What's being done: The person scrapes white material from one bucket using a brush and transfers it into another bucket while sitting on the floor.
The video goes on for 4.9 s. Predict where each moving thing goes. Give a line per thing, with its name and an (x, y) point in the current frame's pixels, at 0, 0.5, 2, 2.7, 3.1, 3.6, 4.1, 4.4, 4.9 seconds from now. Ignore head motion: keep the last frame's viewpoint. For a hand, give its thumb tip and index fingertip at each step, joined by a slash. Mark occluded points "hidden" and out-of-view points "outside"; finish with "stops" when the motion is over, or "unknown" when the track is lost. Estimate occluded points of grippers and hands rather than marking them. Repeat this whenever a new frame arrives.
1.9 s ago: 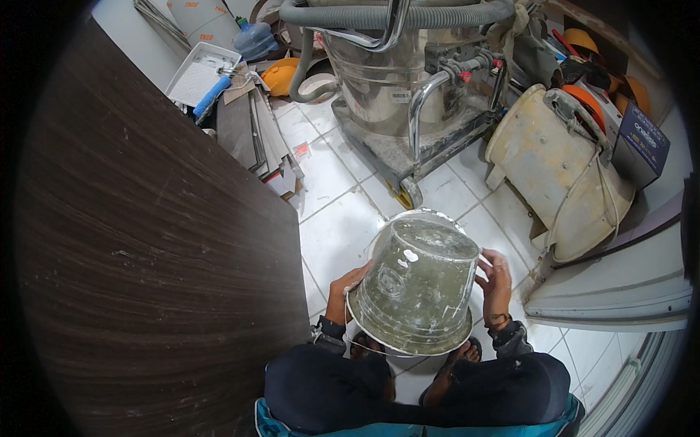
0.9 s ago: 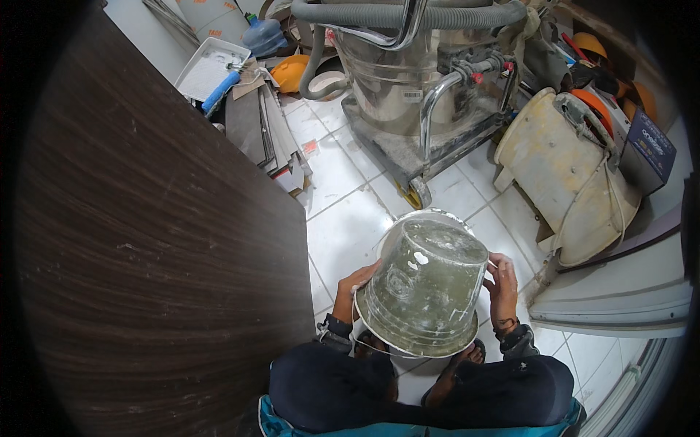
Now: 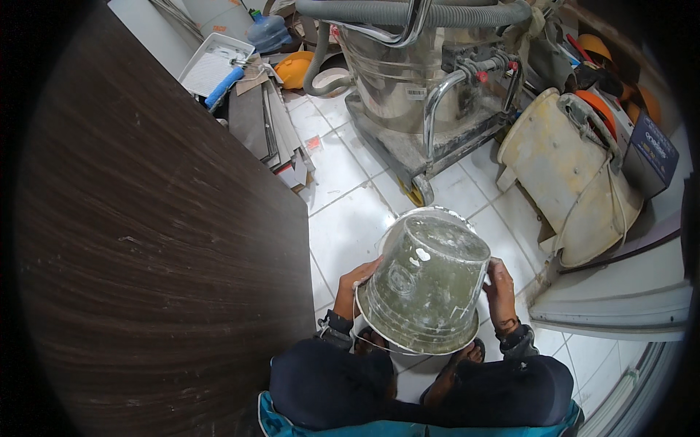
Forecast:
right hand: (499, 264)/(484, 260) (508, 256)/(491, 254) (522, 262)/(503, 252) (495, 270)/(481, 267) (500, 267)/(490, 263) (511, 262)/(504, 254) (496, 260)/(486, 256) (512, 253)/(491, 234) (510, 262)/(499, 233)

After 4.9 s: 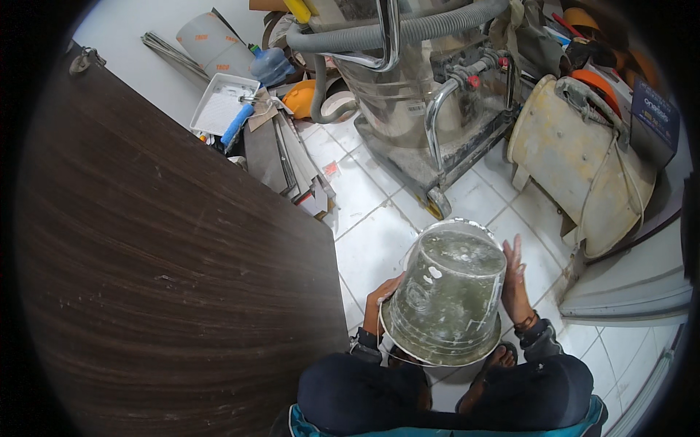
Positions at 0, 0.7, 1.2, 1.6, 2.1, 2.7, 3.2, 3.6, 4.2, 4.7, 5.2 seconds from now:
left hand: (402, 294)/(404, 271) (398, 296)/(400, 275) (400, 295)/(403, 273) (400, 296)/(403, 273) (388, 290)/(396, 281) (393, 289)/(400, 278) (391, 289)/(399, 279) (387, 287)/(398, 279) (385, 287)/(397, 282) (388, 288)/(399, 282) (392, 288)/(403, 282)
right hand: (527, 264)/(516, 236) (532, 258)/(528, 231) (524, 265)/(520, 230) (537, 259)/(531, 227) (498, 291)/(509, 242) (490, 309)/(517, 242) (489, 305)/(524, 243) (499, 303)/(526, 243) (496, 299)/(524, 237) (498, 302)/(522, 247) (532, 288)/(553, 232)

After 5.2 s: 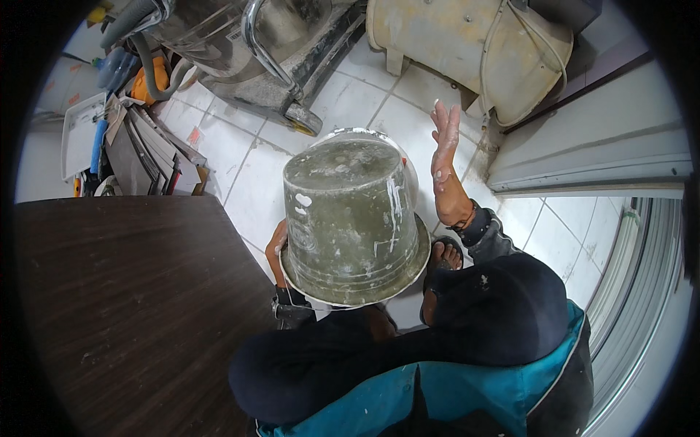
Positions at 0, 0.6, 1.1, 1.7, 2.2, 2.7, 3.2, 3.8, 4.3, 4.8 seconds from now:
paint-stained green bucket: (350, 222) (347, 224) (345, 227) (349, 217) (381, 158) (348, 173) (272, 188) (273, 170) (286, 165) (287, 159)
paintbrush with red-tipped wooden handle: hidden hidden hidden hidden hidden hidden (379, 183) (421, 199) (353, 165) (318, 134)
left hand: (290, 232)/(298, 220) (286, 233)/(294, 220) (289, 230)/(296, 218) (291, 228)/(295, 213) (302, 207)/(290, 179) (306, 223)/(288, 195) (265, 237)/(249, 224) (283, 213)/(270, 199) (291, 221)/(283, 213) (301, 222)/(287, 213)
right hand: (440, 176)/(446, 106) (427, 177)/(424, 114) (408, 200)/(405, 135) (409, 187)/(396, 133) (463, 114)/(434, 112) (433, 112)/(406, 101) (395, 178)/(395, 167) (449, 204)/(450, 195) (377, 190)/(370, 173) (333, 174)/(334, 148)

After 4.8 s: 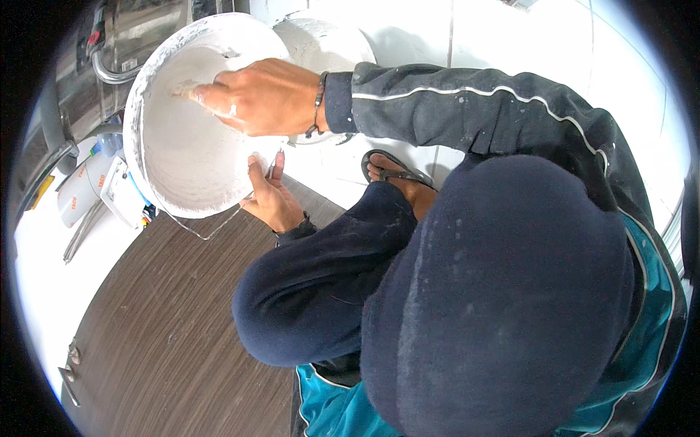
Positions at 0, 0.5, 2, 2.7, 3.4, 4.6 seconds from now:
paintbrush with red-tipped wooden handle: (190, 93) (215, 134) (213, 136) (197, 143) (171, 108) (225, 117)
right hand: (224, 111)/(204, 93) (259, 126)/(220, 132) (251, 128)/(229, 133) (235, 134)/(215, 134) (220, 98)/(192, 98) (256, 124)/(236, 117)

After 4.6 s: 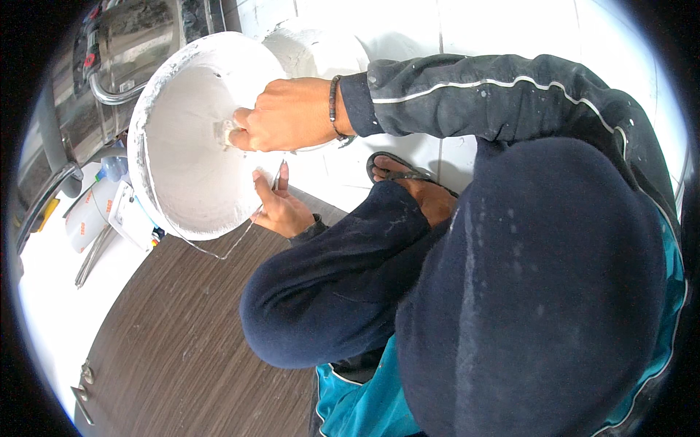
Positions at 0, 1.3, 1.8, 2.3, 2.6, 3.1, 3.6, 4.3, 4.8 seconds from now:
paint-stained green bucket: (208, 135) (215, 140) (226, 136) (229, 136) (227, 134) (234, 115) (241, 112) (244, 108) (246, 105)
paintbrush with red-tipped wooden handle: (227, 132) (297, 66) (318, 87) (321, 66) (322, 55) (332, 45) (338, 41) (334, 29) (329, 4)
left hand: (258, 175)/(249, 169) (258, 174)/(250, 175) (256, 175)/(252, 182) (259, 174)/(251, 185) (263, 174)/(257, 174) (264, 154)/(254, 156) (271, 150)/(267, 149) (272, 148)/(269, 147) (273, 147)/(273, 146)
right hand: (259, 137)/(238, 131) (329, 67)/(311, 55) (352, 82)/(333, 76) (344, 66)/(328, 53) (350, 54)/(328, 43) (382, 27)/(345, 30) (376, 17)/(345, 26) outside/(335, 12) outside

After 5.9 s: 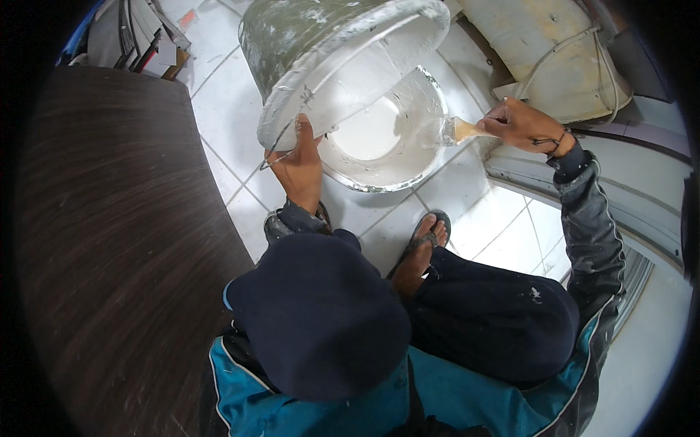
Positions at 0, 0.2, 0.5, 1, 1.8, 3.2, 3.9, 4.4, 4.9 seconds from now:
paint-stained green bucket: (339, 63) (333, 62) (336, 64) (327, 64) (332, 61) (299, 57) (335, 36) (325, 35) (324, 35)
paintbrush with red-tipped wooden handle: (459, 130) (466, 133) (481, 139) (474, 107) (469, 147) (417, 53) (364, 14) (353, 43) hidden
left hand: (305, 116)/(290, 109) (304, 115)/(291, 107) (305, 112)/(293, 104) (303, 112)/(289, 108) (304, 110)/(286, 107) (287, 120)/(283, 118) (312, 113)/(311, 116) (301, 112)/(296, 114) (298, 113)/(280, 105)
right hand: (481, 126)/(501, 136) (491, 128)/(507, 139) (508, 132)/(520, 136) (510, 125)/(505, 112) (513, 167)/(486, 144) (436, 100)/(435, 69) (353, 63)/(358, 28) (369, 74)/(357, 53) (365, 91)/(361, 84)

